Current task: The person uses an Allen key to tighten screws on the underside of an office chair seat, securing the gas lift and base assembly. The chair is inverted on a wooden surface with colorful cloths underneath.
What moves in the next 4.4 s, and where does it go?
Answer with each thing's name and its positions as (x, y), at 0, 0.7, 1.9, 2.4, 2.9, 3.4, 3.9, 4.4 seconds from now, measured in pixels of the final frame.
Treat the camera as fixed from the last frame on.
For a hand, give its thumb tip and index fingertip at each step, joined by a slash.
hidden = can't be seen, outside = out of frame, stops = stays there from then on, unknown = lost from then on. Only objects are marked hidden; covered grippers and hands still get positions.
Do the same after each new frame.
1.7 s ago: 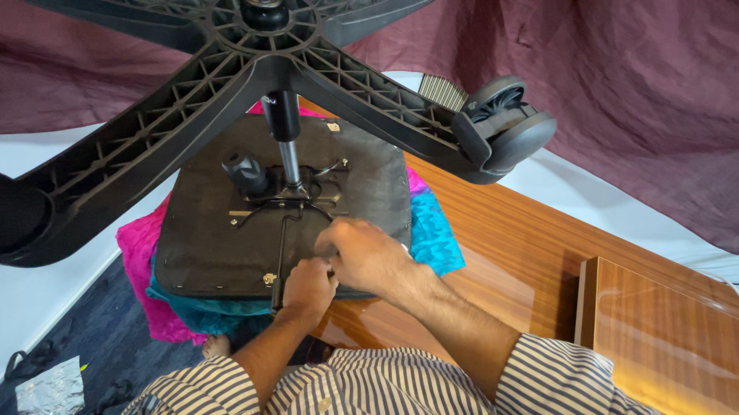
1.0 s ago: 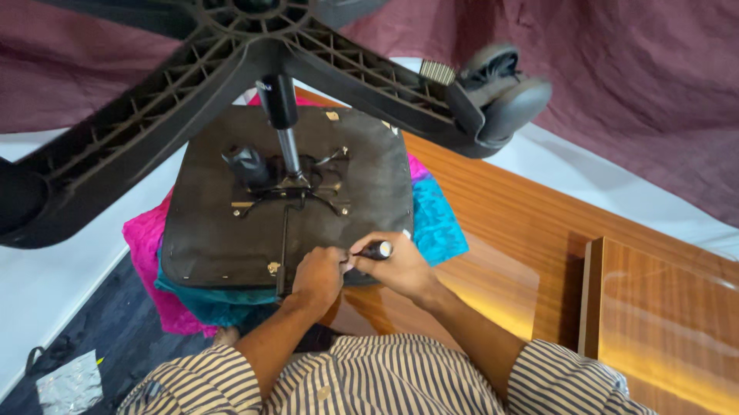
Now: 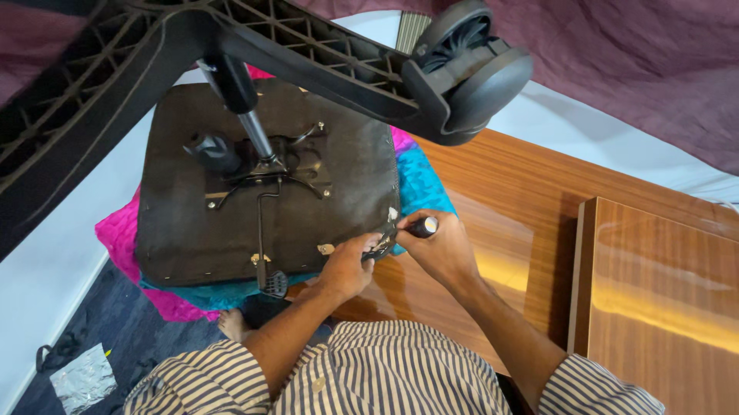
dark-handled screwdriver with silver cap: (418, 227) (409, 229) (390, 221) (394, 223) (403, 214) (386, 212) (385, 213) (382, 220)
left hand: (371, 261)/(377, 236) (377, 265)/(384, 238) (401, 241)/(393, 231) (407, 239)/(405, 217) (413, 228)/(408, 201) (404, 231)/(399, 208) (406, 225)/(391, 210) (402, 233)/(382, 220)
right hand: (402, 234)/(405, 228) (396, 234)/(400, 225) (383, 210)/(410, 210) (390, 240)/(390, 217) (406, 223)/(398, 204) (398, 208)/(402, 196) (385, 213)/(403, 202) (387, 213)/(401, 195)

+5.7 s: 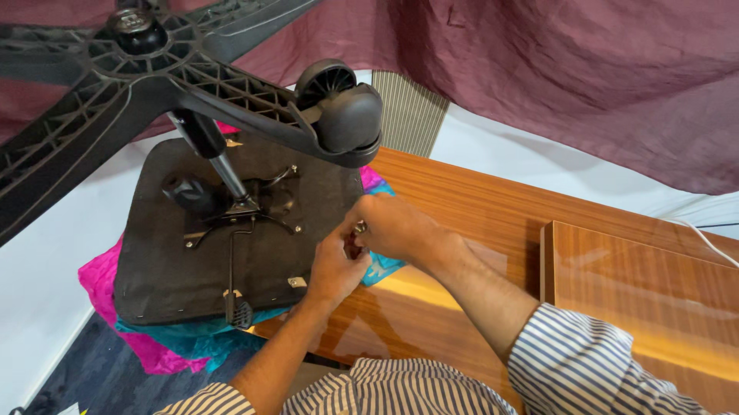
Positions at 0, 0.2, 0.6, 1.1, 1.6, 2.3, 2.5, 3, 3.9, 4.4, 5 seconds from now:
dark-handled screwdriver with silver cap: (354, 239) (353, 243) (357, 241) (356, 237) (364, 234) (354, 245) (352, 240) (347, 240) (342, 246) (344, 238) (352, 241)
left hand: (369, 246)/(365, 227) (375, 243)/(364, 232) (379, 246)/(369, 234) (371, 244)/(361, 220) (375, 245)/(372, 214) (369, 251)/(369, 237) (369, 249)/(363, 228) (363, 250)/(350, 234) (365, 249)/(353, 233) (365, 246)/(352, 230) (375, 250)/(367, 235)
right hand: (358, 244)/(343, 240) (350, 231)/(374, 228) (353, 228)/(361, 228) (351, 230)/(369, 222) (365, 241)/(356, 234) (352, 231)/(379, 219) (355, 236)/(373, 221) (354, 243)/(340, 231) (353, 242)/(342, 240) (344, 242)/(349, 230) (357, 231)/(368, 230)

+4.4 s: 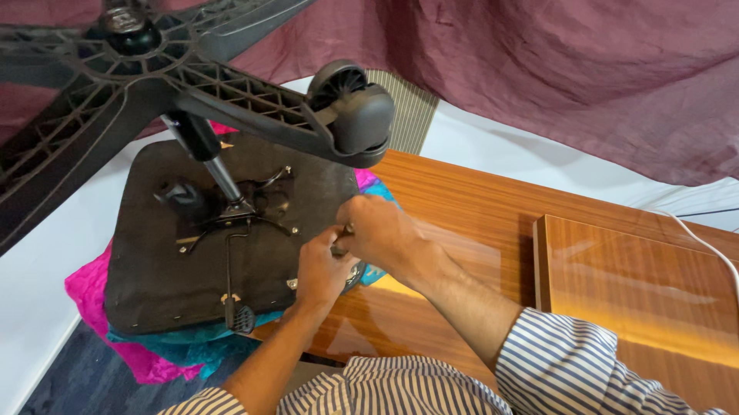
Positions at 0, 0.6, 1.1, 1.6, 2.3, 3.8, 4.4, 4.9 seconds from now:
dark-handled screwdriver with silver cap: (342, 241) (350, 243) (349, 239) (352, 242) (360, 234) (357, 243) (351, 241) (345, 246)
left hand: (363, 248)/(349, 232) (373, 252)/(364, 237) (373, 249)/(359, 236) (378, 246)/(365, 233) (371, 244)/(366, 226) (374, 248)/(373, 233) (369, 247)/(363, 231) (366, 251)/(354, 243)
right hand: (343, 246)/(347, 233) (355, 233)/(366, 232) (355, 232)/(359, 227) (351, 226)/(377, 224) (355, 242)/(348, 228) (353, 232)/(370, 232) (360, 232)/(371, 222) (345, 242)/(365, 227)

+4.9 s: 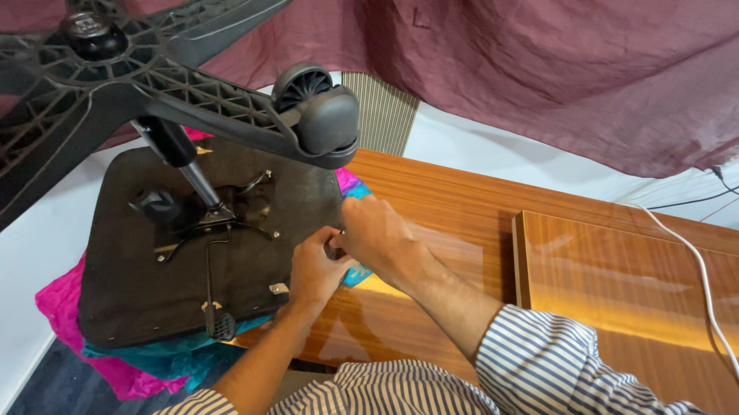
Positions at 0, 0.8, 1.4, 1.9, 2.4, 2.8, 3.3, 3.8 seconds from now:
left hand: (356, 252)/(344, 243) (358, 256)/(349, 237) (361, 255)/(348, 244) (356, 250)/(351, 237) (348, 249)/(343, 238) (352, 242)/(346, 232) (352, 249)/(348, 225) (355, 252)/(351, 234)
right hand: (335, 243)/(355, 227) (343, 244)/(349, 233) (342, 246)/(365, 234) (352, 236)/(339, 232) (337, 242)/(332, 219) (338, 240)/(322, 210) (343, 257)/(329, 244) (338, 248)/(332, 238)

